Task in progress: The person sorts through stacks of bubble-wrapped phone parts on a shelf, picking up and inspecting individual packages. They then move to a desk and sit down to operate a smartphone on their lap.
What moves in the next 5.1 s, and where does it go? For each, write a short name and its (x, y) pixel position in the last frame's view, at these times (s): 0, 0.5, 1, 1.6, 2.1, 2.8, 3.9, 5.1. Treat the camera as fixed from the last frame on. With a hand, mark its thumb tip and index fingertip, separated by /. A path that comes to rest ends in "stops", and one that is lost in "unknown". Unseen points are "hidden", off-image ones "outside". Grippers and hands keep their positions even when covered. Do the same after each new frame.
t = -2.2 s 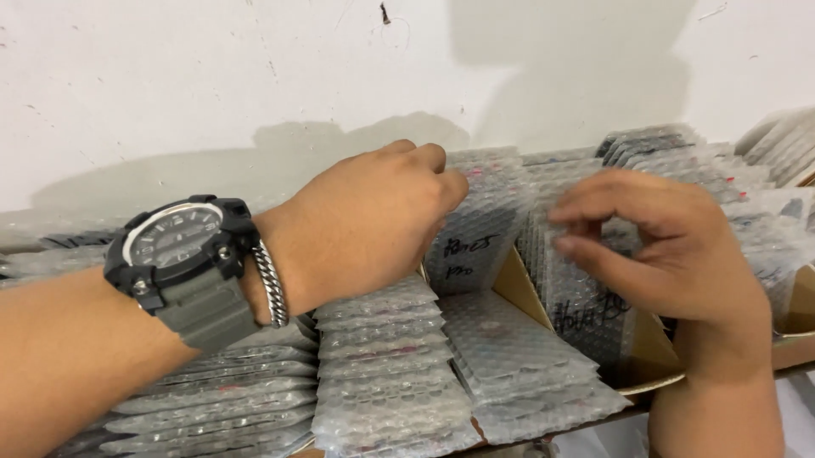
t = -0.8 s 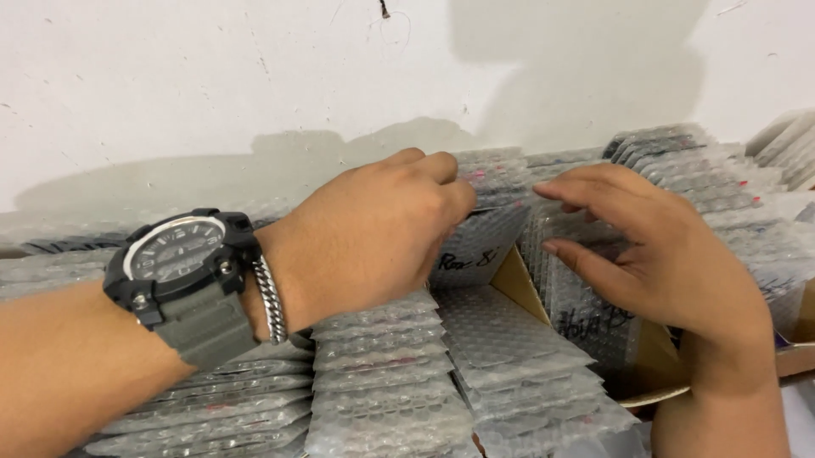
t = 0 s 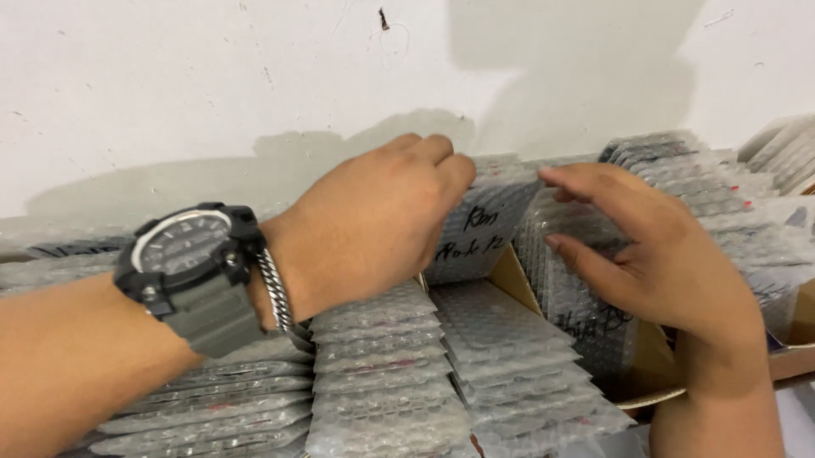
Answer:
bubble-wrapped screen marked 'Rmi Note 12': (480, 232) (497, 259) (496, 310) (496, 310) (496, 310) (496, 310) hidden hidden
bubble-wrapped screen marked 'op Rme 10 Pro 5G' with pink sticker: hidden (471, 226) (467, 236) (492, 237) (500, 214) (503, 210) (483, 297) (483, 297)
bubble-wrapped screen marked 'C35': hidden hidden hidden hidden hidden hidden (458, 217) (452, 241)
left hand: (415, 208)/(439, 212) (420, 211)/(424, 212) (410, 204)/(423, 216) (434, 209)/(465, 216) (402, 206)/(416, 213) (394, 212)/(422, 212) (383, 208)/(417, 204) (391, 220)/(416, 220)
right hand: (556, 242)/(540, 174) (555, 273)/(535, 258) (556, 245)/(547, 217) (561, 241)/(550, 200) (578, 207)/(586, 168) (592, 192)/(597, 163) (565, 292)/(548, 292) (704, 339)/(700, 316)

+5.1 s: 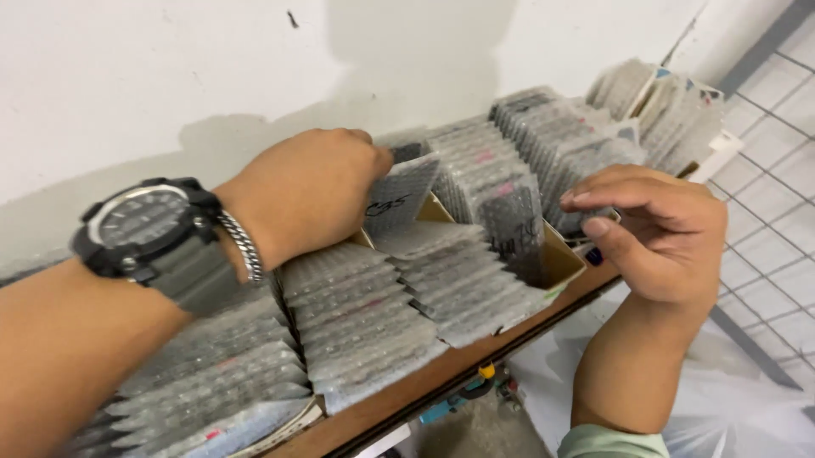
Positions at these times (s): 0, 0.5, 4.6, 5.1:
left hand: (344, 190)/(364, 188) (472, 353)/(417, 279) unknown
right hand: (587, 215)/(581, 201) (667, 159)/(668, 141) outside unknown

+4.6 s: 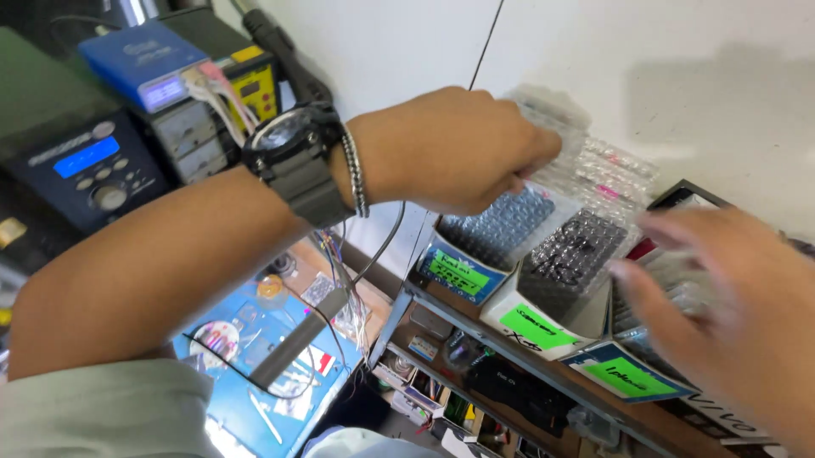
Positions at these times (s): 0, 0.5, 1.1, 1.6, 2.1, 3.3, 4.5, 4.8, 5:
bubble-wrapped screen with silver back and flex cable: (541, 137) (582, 258) (616, 356) (575, 337) (608, 386) (488, 215) (415, 151) (394, 174) (379, 169)
bubble-wrapped screen marked 'RdNote 4' with pink sticker: hidden (476, 211) (491, 205) (496, 202) (499, 200) (504, 171) (511, 209) stops
left hand: (510, 179)/(503, 181) (461, 193)/(498, 156) (474, 180)/(487, 184) (483, 175)/(489, 176) (472, 167)/(485, 169) (500, 154)/(499, 148) (423, 92)/(446, 83) (398, 107)/(412, 107) (371, 101)/(403, 123)

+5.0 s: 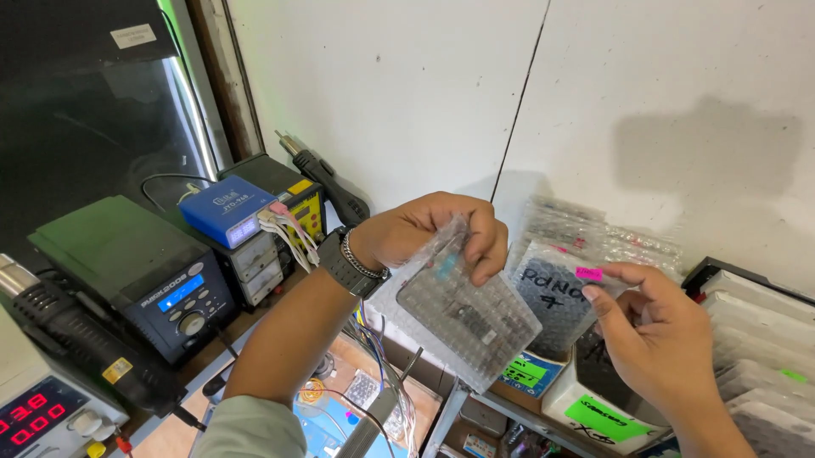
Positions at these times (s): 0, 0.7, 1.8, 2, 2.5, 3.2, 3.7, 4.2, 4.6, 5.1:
bubble-wrapped screen with silver back and flex cable: (461, 309) (473, 295) (536, 320) stops
bubble-wrapped screen marked 'RdNote 4' with pink sticker: (555, 300) (554, 300) (621, 374) (630, 378) (762, 394) (594, 300) (546, 310) (547, 313) (547, 313) hidden
bubble-wrapped screen marked 'RdNote 8' with pink sticker: hidden hidden (543, 297) (547, 298) (562, 269) (566, 251) (559, 291) (550, 299) (546, 305) (543, 306)
bubble-wrapped screen marked 'Poco M3 9T' with pink sticker: hidden hidden hidden hidden hidden hidden hidden (556, 284) (554, 287) (559, 258)
left hand: (447, 255)/(465, 259) (455, 246)/(473, 252) (505, 282)/(520, 265) (522, 284)/(525, 275) (552, 228)/(550, 226) (552, 213)/(550, 214) (546, 270)/(549, 276) (526, 264)/(518, 271) (523, 277)/(526, 274) (565, 219)/(560, 225)
right hand: (592, 292)/(598, 276) (589, 297)/(595, 277) (674, 420)/(690, 397) (677, 406)/(694, 383) outside (648, 323)/(665, 305) (589, 321)/(613, 281) (576, 354)/(579, 308) (564, 356)/(567, 306) (564, 337)/(578, 296)

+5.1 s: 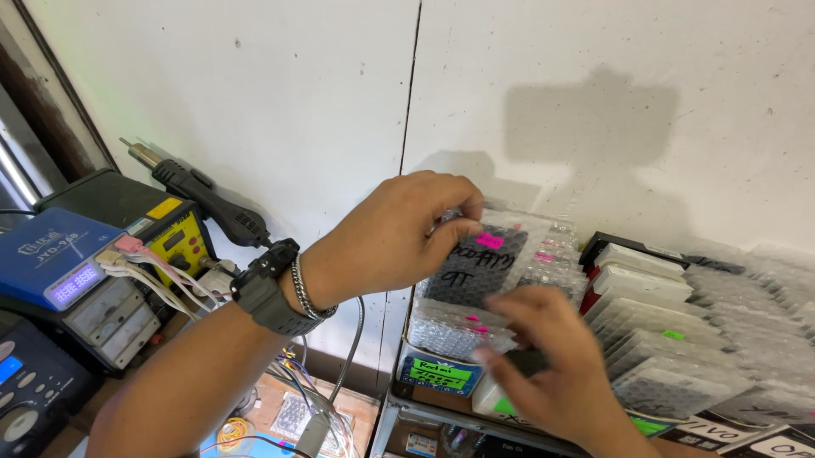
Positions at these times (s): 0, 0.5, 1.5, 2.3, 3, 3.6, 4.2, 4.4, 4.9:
bubble-wrapped screen marked 'Poco M3 9T' with pink sticker: (471, 267) (500, 263) (465, 309) hidden hidden hidden hidden hidden hidden
bubble-wrapped screen marked 'RMI 9': hidden hidden (498, 264) (466, 298) hidden hidden hidden hidden hidden
bubble-wrapped dark screen with black scribbled label: hidden hidden hidden (477, 253) (471, 280) (469, 292) hidden hidden hidden
bubble-wrapped screen marked 'Rdmi Note' with pink and white sticker: hidden hidden hidden hidden (473, 256) (501, 237) (467, 283) hidden hidden
bubble-wrapped screen marked 'Rd Note 9 Pro' with pink sticker: hidden hidden hidden hidden hidden hidden (476, 244) (503, 237) (474, 266)
left hand: (472, 223)/(467, 230) (434, 252)/(436, 252) (448, 233)/(461, 210) (450, 211)/(449, 214) (435, 237)/(431, 242) (429, 261)/(433, 251) (443, 213)/(443, 218) (442, 237)/(448, 225) (427, 214)/(436, 214)
right hand: (486, 346)/(495, 299) (558, 262)/(584, 226) (542, 270)/(548, 249) (528, 273)/(549, 236) (519, 278)/(507, 282) (556, 233)/(560, 202) (521, 249)/(540, 205) (549, 236)/(546, 202) (530, 256)/(508, 236)

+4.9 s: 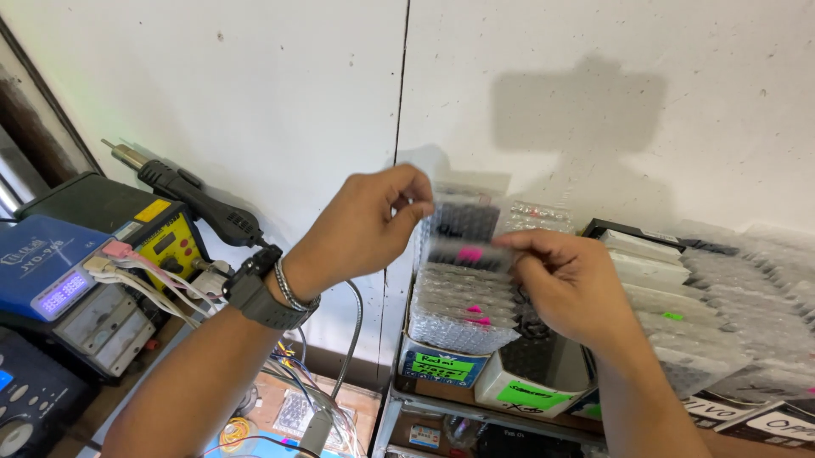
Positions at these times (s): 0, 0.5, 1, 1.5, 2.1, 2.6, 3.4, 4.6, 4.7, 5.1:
bubble-wrapped screen marked 'Rmi Note 9': (463, 219) (501, 223) (469, 256) (469, 256) hidden hidden hidden hidden hidden hidden
bubble-wrapped screen marked '10C': hidden hidden (467, 226) (509, 212) (469, 255) (469, 255) hidden hidden hidden hidden
bubble-wrapped screen marked 'Rm A3': hidden hidden hidden hidden (476, 218) (511, 207) (469, 249) (470, 235) (479, 217) (490, 201)
bubble-wrapped screen marked 'Poco X3': hidden hidden hidden hidden hidden hidden (481, 212) (499, 199) (516, 179) (548, 204)
left hand: (422, 208)/(431, 207) (427, 243)/(430, 234) (428, 215)/(433, 217) (428, 231)/(436, 214) (440, 187)/(449, 187) (431, 233)/(437, 225) (447, 176)/(455, 176) (429, 219)/(435, 221) (435, 180)/(441, 182) (454, 147)/(461, 149)
right hand: (527, 246)/(505, 227) (564, 216)/(567, 179) (534, 254)/(515, 225) (557, 218)/(571, 168) (524, 228)/(557, 170) (564, 212)/(569, 173) (533, 217)/(557, 174) (539, 208)/(536, 183) (545, 206)/(546, 179) (545, 212)/(548, 184)

